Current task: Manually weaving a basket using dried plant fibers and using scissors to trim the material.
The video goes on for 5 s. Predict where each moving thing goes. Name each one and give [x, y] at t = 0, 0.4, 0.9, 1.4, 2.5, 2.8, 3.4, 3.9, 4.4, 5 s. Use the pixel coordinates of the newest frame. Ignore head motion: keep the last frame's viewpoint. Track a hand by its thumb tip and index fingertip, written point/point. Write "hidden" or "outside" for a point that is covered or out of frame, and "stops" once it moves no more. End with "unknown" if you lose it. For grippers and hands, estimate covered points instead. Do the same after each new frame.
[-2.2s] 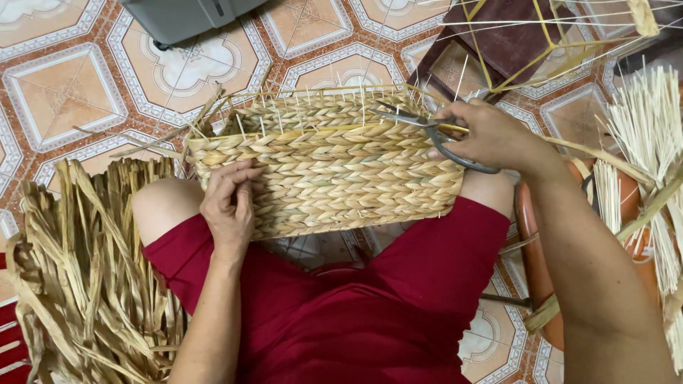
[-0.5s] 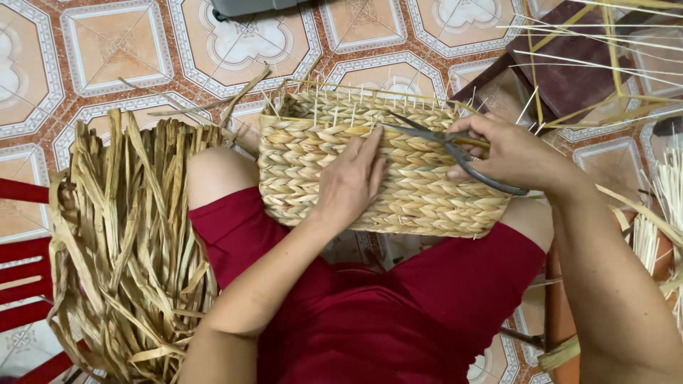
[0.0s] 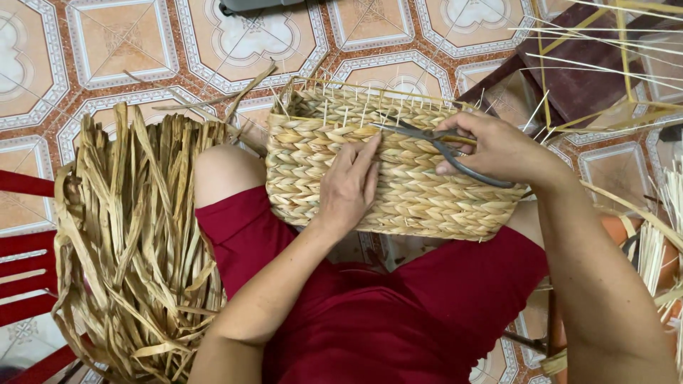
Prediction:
woven rectangular basket: [391, 171] [393, 172] [387, 172] [383, 170] [376, 172] [372, 174] [368, 176] [368, 180] [372, 180] [387, 174]
black scissors: [438, 139] [431, 140] [432, 136] [413, 135] [391, 130] [379, 125] [359, 124] [319, 123] [322, 120] [496, 150]
left hand: [376, 165]/[376, 132] [378, 162]/[378, 131] [355, 160]/[356, 132] [354, 161]/[357, 132] [344, 158]/[340, 129] [318, 151]/[311, 124] [302, 151]/[296, 130] [287, 150]/[275, 124] [285, 148]/[274, 124] [278, 144]/[275, 131]
right hand: [437, 175]/[438, 133] [434, 174]/[433, 140] [438, 177]/[438, 135] [419, 173]/[419, 134] [399, 162]/[397, 133] [393, 166]/[393, 122] [367, 157]/[370, 126] [335, 158]/[335, 112] [336, 157]/[338, 113] [482, 173]/[501, 134]

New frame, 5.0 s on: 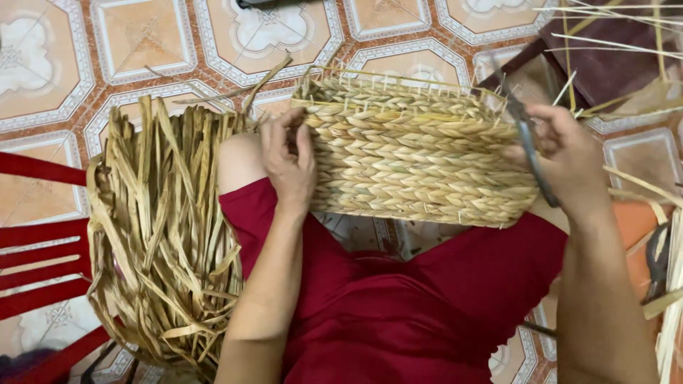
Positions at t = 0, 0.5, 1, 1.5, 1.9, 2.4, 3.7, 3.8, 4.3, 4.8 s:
woven rectangular basket: [411, 155] [442, 171] [442, 171] [430, 164] [431, 165] [429, 163] [428, 144] [430, 142] [428, 139] [452, 150]
black scissors: [523, 128] [639, 267] stops
silver-bladed shears: hidden [651, 321] [655, 308] [478, 249] [449, 231] [446, 231] [550, 177] [551, 178] [542, 182] [529, 262]
left hand: [303, 127]/[299, 113] [279, 101]/[276, 87] [398, 193]/[400, 185] [430, 202]/[423, 197] [433, 200]/[424, 195] [431, 196]/[421, 195] [322, 82]/[292, 51] [328, 85]/[299, 52] [501, 237]/[519, 221] [527, 227]/[522, 222]
right hand: [507, 154]/[526, 114] [632, 320]/[649, 317] [625, 323]/[664, 315] [494, 279]/[511, 247] [466, 259]/[476, 229] [463, 260]/[473, 228] [553, 184]/[566, 172] [553, 186]/[561, 176] [544, 191]/[554, 179] [545, 300]/[567, 266]

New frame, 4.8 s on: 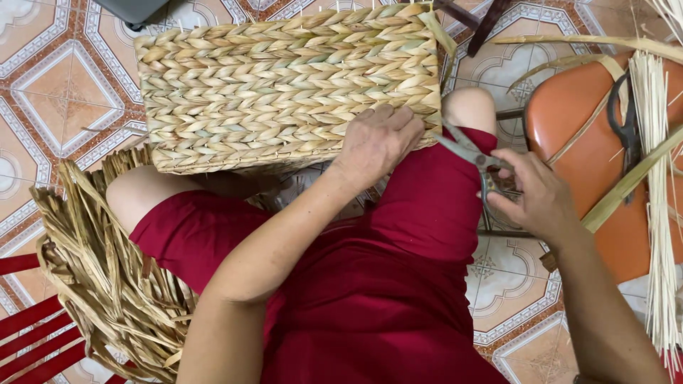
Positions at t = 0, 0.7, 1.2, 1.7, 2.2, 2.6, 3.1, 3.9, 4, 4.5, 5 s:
woven rectangular basket: [290, 91] [281, 96] [286, 85] [288, 119] [263, 110] [267, 102] [273, 110] [287, 106] [283, 107] [287, 108] [275, 111]
silver-bladed shears: [482, 162] [455, 144] [499, 148] [551, 152] [615, 157] stops
left hand: [420, 132]/[410, 130] [411, 112]/[412, 99] [120, 30]/[109, 18] [122, 65]/[140, 69] [105, 76]/[120, 85] [110, 73]/[121, 81] [151, 84]/[156, 84] [178, 89]/[170, 77] [169, 90]/[169, 72] [148, 80]/[169, 77] [289, 55]/[283, 31]
right hand: [489, 198]/[496, 153] [461, 177]/[461, 138] unknown

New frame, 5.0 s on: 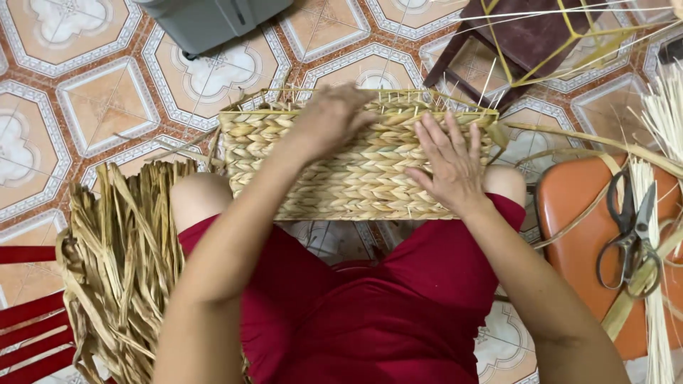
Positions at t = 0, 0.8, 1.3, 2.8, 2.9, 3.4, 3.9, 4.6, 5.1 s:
woven rectangular basket: [354, 160] [360, 156] [356, 163] [349, 148] [349, 148] [344, 150] [346, 147] [339, 158] [349, 151]
silver-bladed shears: [637, 243] [637, 243] [637, 243] hidden [624, 258] [400, 212] [388, 204] [620, 236] [616, 247]
left hand: [376, 116]/[373, 95] [396, 123]/[383, 117] [397, 116]/[387, 116] [295, 225]/[299, 214] [297, 222]/[299, 211] [331, 196]/[326, 192] [339, 191]/[337, 183] [393, 118]/[394, 101] [401, 237]/[412, 209]
right hand: [406, 172]/[420, 124] [452, 165]/[462, 130] [447, 151]/[457, 127] [612, 245]/[627, 230] [587, 244]/[602, 227] [412, 235]/[408, 201] [399, 222]/[390, 190] [603, 259]/[632, 250] [597, 271]/[624, 258]

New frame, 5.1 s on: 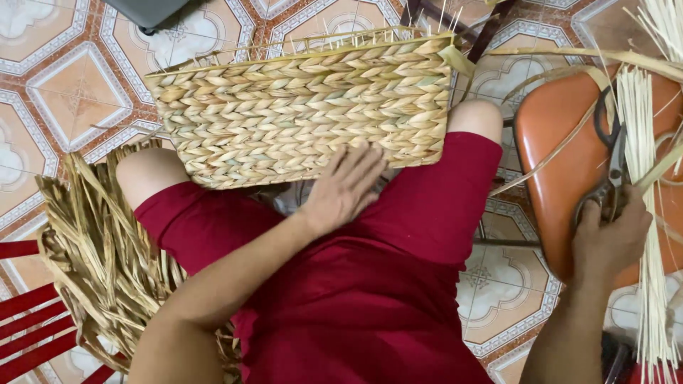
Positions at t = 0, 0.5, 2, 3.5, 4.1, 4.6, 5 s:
woven rectangular basket: [307, 112] [307, 112] [381, 87] [328, 122] [307, 124] [314, 112] [311, 117]
silver-bladed shears: [613, 187] [615, 177] [580, 198] stops
wide pale fiber strand: hidden hidden [273, 162] [273, 162] [330, 147] [351, 140] [346, 68]
left hand: [376, 199]/[384, 167] [358, 203]/[370, 168] [109, 16]/[147, 58] [171, 159]/[167, 135] [165, 164]/[142, 131] [167, 148]/[161, 136] [164, 143]/[150, 132]
right hand: [592, 214]/[621, 197] [590, 204]/[623, 192] [589, 104]/[513, 59] [280, 235]/[266, 213] [164, 182]/[153, 178] [207, 165]/[178, 133] [223, 132]/[204, 131]

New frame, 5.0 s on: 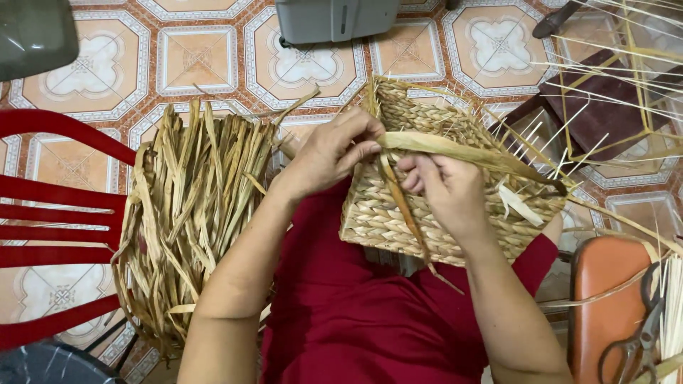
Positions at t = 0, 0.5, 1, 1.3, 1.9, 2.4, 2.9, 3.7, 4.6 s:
woven rectangular basket: [448, 179] [445, 177] [451, 175] [460, 177] [455, 181] [458, 180] [464, 186] stops
wide pale fiber strand: [470, 155] [468, 180] [429, 171] [440, 180] [433, 176] [408, 177] [408, 184] [407, 196] [483, 186]
narrow orange-brown fiber strand: [408, 213] [385, 214] [388, 208] [393, 196] [523, 149] [501, 211] [441, 185] [460, 185] hidden
left hand: [380, 149]/[377, 137] [388, 149]/[390, 140] [390, 142]/[397, 137] [386, 158]/[395, 149] [408, 158]/[397, 147] [412, 151]/[410, 143] [422, 162]/[434, 155] [415, 156]/[415, 144] [429, 155]/[424, 151]
right hand: [415, 162]/[401, 154] [410, 183]/[415, 153] [405, 208]/[423, 191] [388, 210]/[396, 199] [480, 182]/[479, 170] [407, 187]/[407, 179] [450, 204]/[463, 178] [452, 230]/[449, 210] [434, 183]/[430, 180]

